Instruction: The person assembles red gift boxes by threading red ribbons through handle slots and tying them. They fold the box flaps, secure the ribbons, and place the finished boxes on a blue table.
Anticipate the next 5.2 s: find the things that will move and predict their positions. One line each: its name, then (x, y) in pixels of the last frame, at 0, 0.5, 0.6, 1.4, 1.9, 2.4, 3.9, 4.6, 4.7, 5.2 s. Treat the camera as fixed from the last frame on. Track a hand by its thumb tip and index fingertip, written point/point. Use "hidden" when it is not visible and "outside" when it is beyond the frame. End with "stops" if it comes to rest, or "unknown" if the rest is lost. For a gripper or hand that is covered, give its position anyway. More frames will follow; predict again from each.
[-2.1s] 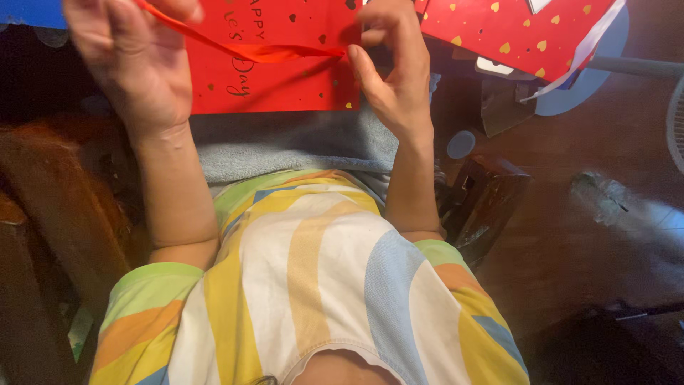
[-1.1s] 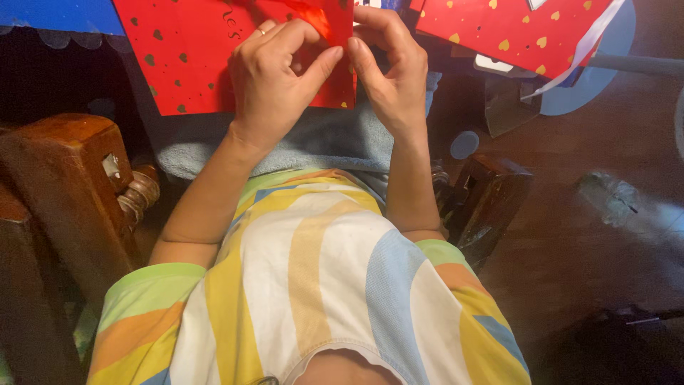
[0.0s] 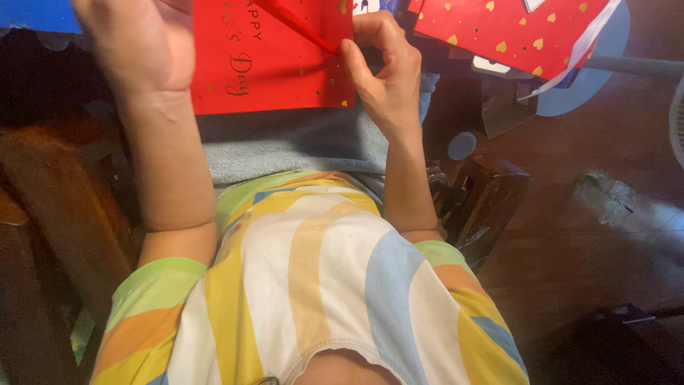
red Valentine's gift bag: (237, 45) (241, 46) (244, 49) (235, 65) (241, 59) (220, 46) (243, 47) (245, 50) (245, 50) (224, 44)
red satin ribbon: (287, 48) (275, 77) (272, 85) (268, 84) (278, 73) (319, 59) (285, 64) (290, 60) (290, 58) (283, 29)
right hand: (346, 43)/(350, 31) (348, 40)/(350, 19) (352, 40)/(354, 7) outside unknown

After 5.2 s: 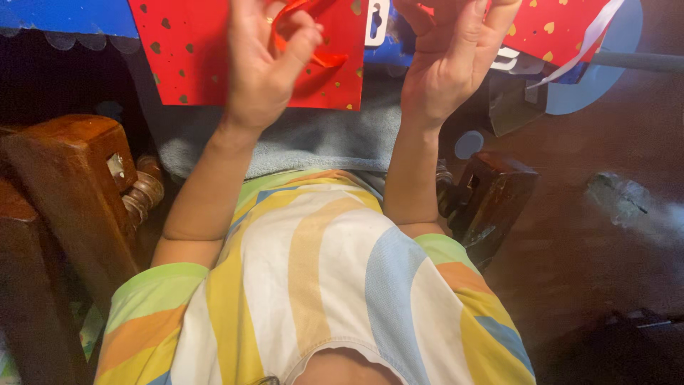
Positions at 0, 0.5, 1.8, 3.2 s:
red Valentine's gift bag: (224, 43) (230, 45) (228, 35) (292, 78)
red satin ribbon: (283, 27) (317, 27) (403, 56) (295, 34)
left hand: (309, 31)/outside (318, 39)/outside (319, 38)/(299, 23) (253, 98)/(197, 62)
right hand: (475, 3)/outside (530, 12)/outside (468, 72)/(470, 54) (393, 102)/(411, 35)

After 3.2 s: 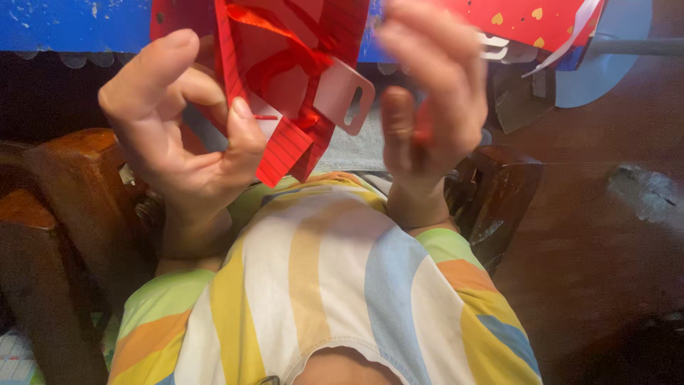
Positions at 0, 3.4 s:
red Valentine's gift bag: (278, 75) (368, 36)
left hand: (243, 97)/(182, 61) (269, 63)/(276, 45)
right hand: (373, 89)/(387, 21) (455, 94)/(462, 78)

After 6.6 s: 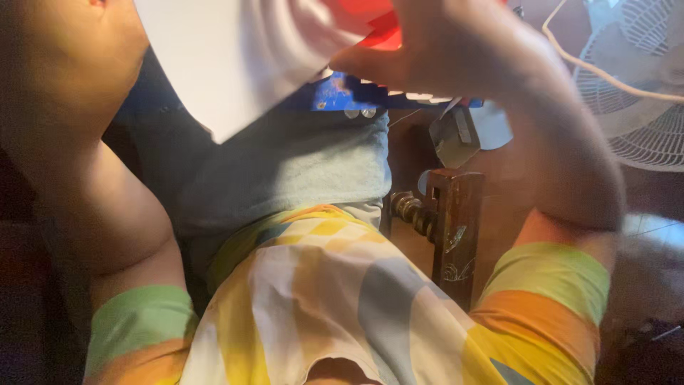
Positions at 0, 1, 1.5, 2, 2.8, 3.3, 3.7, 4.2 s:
red Valentine's gift bag: (376, 27) (291, 115) (253, 72) (257, 54) (290, 62) (291, 90) (264, 89) (265, 68)
white cardboard insert: (240, 53) (314, 77) (251, 36) hidden hidden hidden hidden hidden
left hand: (82, 8)/(83, 24) (213, 85)/(246, 26) (168, 54)/(177, 28) (212, 54)/(174, 14) (246, 74)/(218, 27) (230, 90)/(238, 75) (225, 131)/(225, 120) (255, 136)/(267, 100)
right hand: (348, 71)/(362, 1) (289, 96)/(312, 49) (288, 85)/(285, 25) unknown

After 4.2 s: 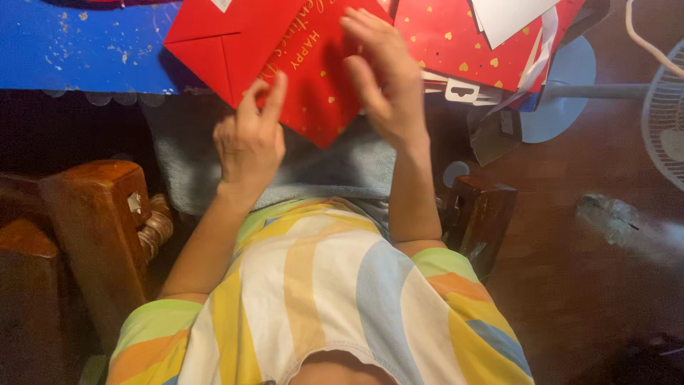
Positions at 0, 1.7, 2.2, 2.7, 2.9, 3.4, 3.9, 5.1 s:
red Valentine's gift bag: (283, 48) (274, 69) (274, 69) (274, 69) (274, 69) (264, 81) (271, 76) (272, 72)
red satin ribbon: hidden hidden (363, 95) (373, 143) (383, 158) (373, 127) (341, 120) (337, 120)
left hand: (267, 123)/(283, 84) (182, 21)/(170, 30) (319, 116)/(309, 117) (324, 161)/(322, 153) (320, 122)/(312, 115) (327, 138)/(325, 83) (307, 108)/(309, 98) (311, 101)/(310, 99)
right hand: (352, 60)/(351, 21) (308, 57)/(293, 49) (339, 93)/(329, 85) (451, 103)/(436, 90) (438, 107)/(416, 94) (395, 116)/(384, 102) (334, 122)/(336, 114) (327, 115)/(332, 107)

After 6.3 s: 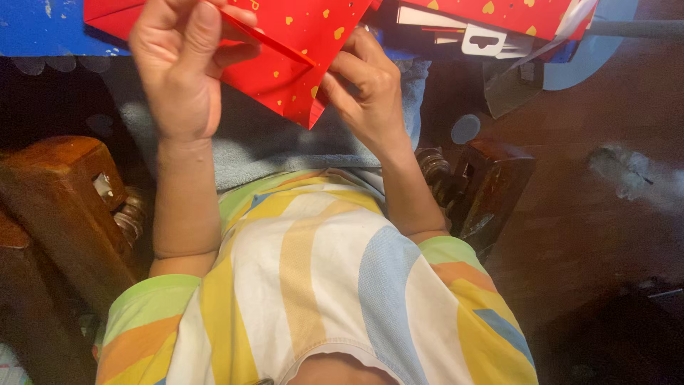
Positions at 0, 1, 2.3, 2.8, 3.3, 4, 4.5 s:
red Valentine's gift bag: (262, 43) (248, 39) (245, 35) (243, 35) (245, 34) (202, 28) (196, 23)
red satin ribbon: (256, 35) (205, 32) hidden hidden (196, 112) (289, 102) (272, 108)
left hand: (205, 8)/(213, 1) outside/(42, 4) unknown
right hand: (322, 74)/(319, 56) (322, 78)/(319, 64) (324, 76)/(321, 60) (334, 68)/(328, 53) (340, 44)/(349, 5) (333, 51)/(339, 14) (324, 63)/(328, 23)

